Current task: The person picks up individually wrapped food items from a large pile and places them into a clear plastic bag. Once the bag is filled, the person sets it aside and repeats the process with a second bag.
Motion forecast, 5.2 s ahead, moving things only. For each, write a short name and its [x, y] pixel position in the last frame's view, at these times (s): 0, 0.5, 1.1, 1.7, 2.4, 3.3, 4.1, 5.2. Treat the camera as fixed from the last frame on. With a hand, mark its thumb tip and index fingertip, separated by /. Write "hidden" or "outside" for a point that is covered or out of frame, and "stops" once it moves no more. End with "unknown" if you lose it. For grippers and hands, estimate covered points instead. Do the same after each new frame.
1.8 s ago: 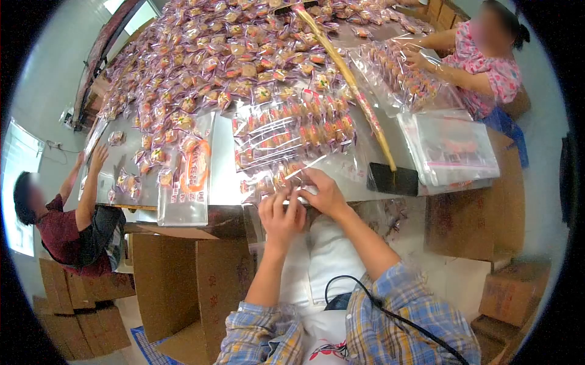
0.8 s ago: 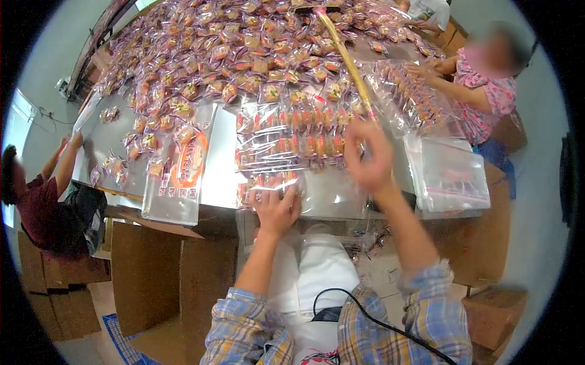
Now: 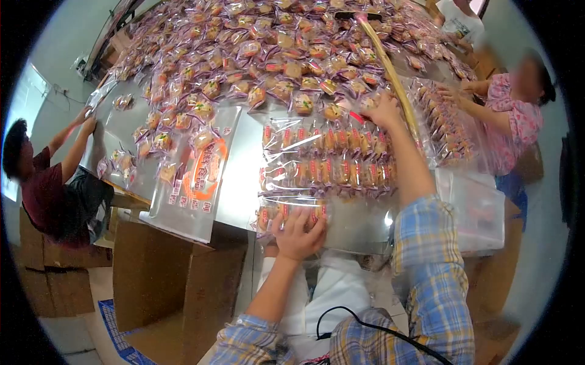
first handful of purple-wrapped cakes: [369, 102] [357, 101] [379, 245] [362, 241] [355, 230] [357, 227] [358, 232] [364, 233]
clear plastic bag with rows of cakes: [327, 177] [324, 176] [323, 177] [325, 181] [325, 180] [327, 182] [331, 186] [333, 187]
left hand: [320, 226]/[324, 215] [321, 227]/[323, 216] [322, 228]/[325, 217] [321, 226]/[324, 212] [321, 227]/[322, 212] [321, 226]/[323, 212] [339, 232]/[339, 208] [341, 231]/[357, 212]
right hand: [360, 112]/[382, 91] [353, 111]/[361, 97] [376, 261]/[362, 231] [356, 253]/[366, 232] [345, 241]/[369, 218] [349, 231]/[364, 202] [355, 232]/[362, 206] [375, 218]/[374, 210]

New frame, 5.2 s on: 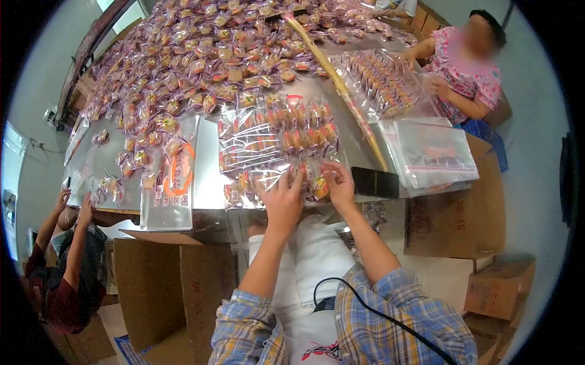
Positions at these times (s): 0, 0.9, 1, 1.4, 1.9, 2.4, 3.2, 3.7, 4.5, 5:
first handful of purple-wrapped cakes: [319, 187] [323, 190] [330, 191] [318, 198] [321, 191] [319, 173] [319, 170] [314, 170] [317, 168] [306, 166]
left hand: [298, 189]/[303, 167] [300, 190]/[300, 176] [300, 190]/[301, 175] [300, 190]/[303, 172] [299, 190]/[303, 171] [305, 188]/[303, 166] [261, 196]/[263, 176] [278, 195]/[272, 176] [317, 180]/[313, 161] [318, 181]/[314, 165]
right hand: [323, 170]/[323, 166] [319, 190]/[329, 179] [320, 191]/[331, 179] [314, 201]/[321, 187] [314, 196]/[327, 176] [319, 183]/[327, 163] [316, 178]/[323, 158] [308, 185]/[322, 157] [325, 187]/[325, 160] [326, 200]/[323, 200]

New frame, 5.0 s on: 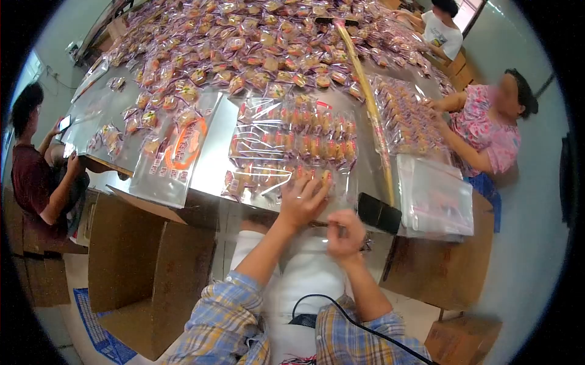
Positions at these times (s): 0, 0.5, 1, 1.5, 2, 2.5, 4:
second handful of purple-wrapped cakes: hidden [302, 78] [285, 79] [319, 66] [374, 157] [350, 220] [350, 211]
clear plastic bag with rows of cakes: [292, 151] [285, 148] [278, 150] [288, 150] [286, 150] [292, 153] [297, 152]
right hand: [333, 220]/[330, 219] [291, 89]/[312, 66] [279, 90]/[289, 69] [309, 70]/[326, 53] [390, 171]/[380, 159] [347, 237]/[360, 215] [332, 220]/[359, 207]

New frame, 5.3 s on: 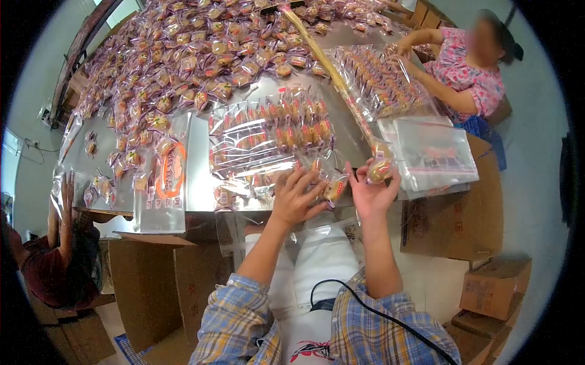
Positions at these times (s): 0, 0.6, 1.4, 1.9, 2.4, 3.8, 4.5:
second handful of purple-wrapped cakes: [379, 164] [384, 171] [372, 167] [374, 170] [364, 175] [386, 183] [366, 191]
left hand: [324, 202]/[325, 182] [322, 199]/[319, 181] [328, 187]/[329, 168] [322, 185]/[330, 165] [316, 186]/[323, 170] [329, 179]/[336, 159] [314, 178]/[314, 169]
right hand: [394, 167]/[379, 158] [400, 173]/[381, 158] [388, 175]/[367, 162] [390, 176]/[370, 163] [371, 186]/[360, 168] [403, 185]/[382, 177] [376, 208]/[367, 185]

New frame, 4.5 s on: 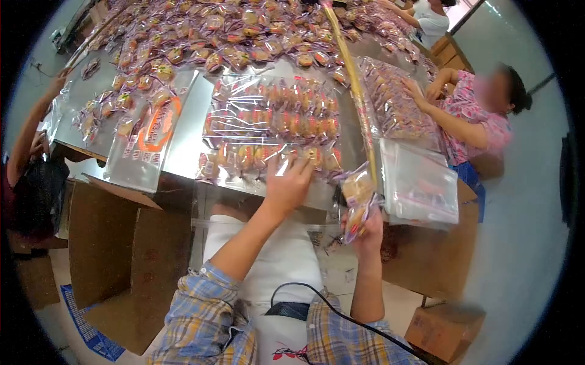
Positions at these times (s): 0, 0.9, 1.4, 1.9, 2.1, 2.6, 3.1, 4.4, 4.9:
second handful of purple-wrapped cakes: [358, 201] [343, 234] [339, 235] [337, 243] [336, 243] [310, 231] [273, 246] [275, 268] [275, 265]
left hand: [308, 173]/[311, 164] [306, 182]/[316, 167] [316, 183]/[332, 167] [311, 175]/[320, 163] [314, 185]/[323, 167] [267, 222]/[261, 199] [245, 238]/[250, 204] [281, 284]/[281, 254] [278, 280]/[277, 250]
right hand: [366, 220]/[359, 196] [342, 255]/[348, 222] [335, 256]/[342, 225] [333, 263]/[342, 229] [331, 266]/[340, 231] [293, 254]/[314, 218] [279, 274]/[287, 235] outside outside

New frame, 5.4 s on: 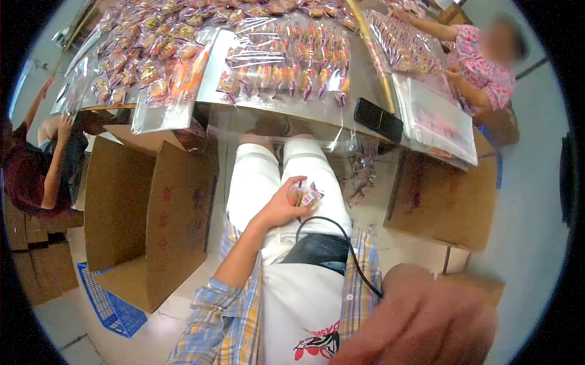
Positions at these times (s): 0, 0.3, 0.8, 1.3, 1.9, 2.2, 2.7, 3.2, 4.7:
second handful of purple-wrapped cakes: [305, 195] [307, 204] [304, 196] [246, 176] [240, 165] [235, 191] [312, 134] [301, 116] [293, 122]
left hand: [311, 212]/[307, 180] [310, 221]/[307, 187] [307, 213]/[303, 174] [257, 190]/[241, 159] [250, 181]/[230, 146] [252, 203]/[227, 169] [306, 145]/[313, 128] [293, 142]/[282, 106] [292, 150]/[292, 121]

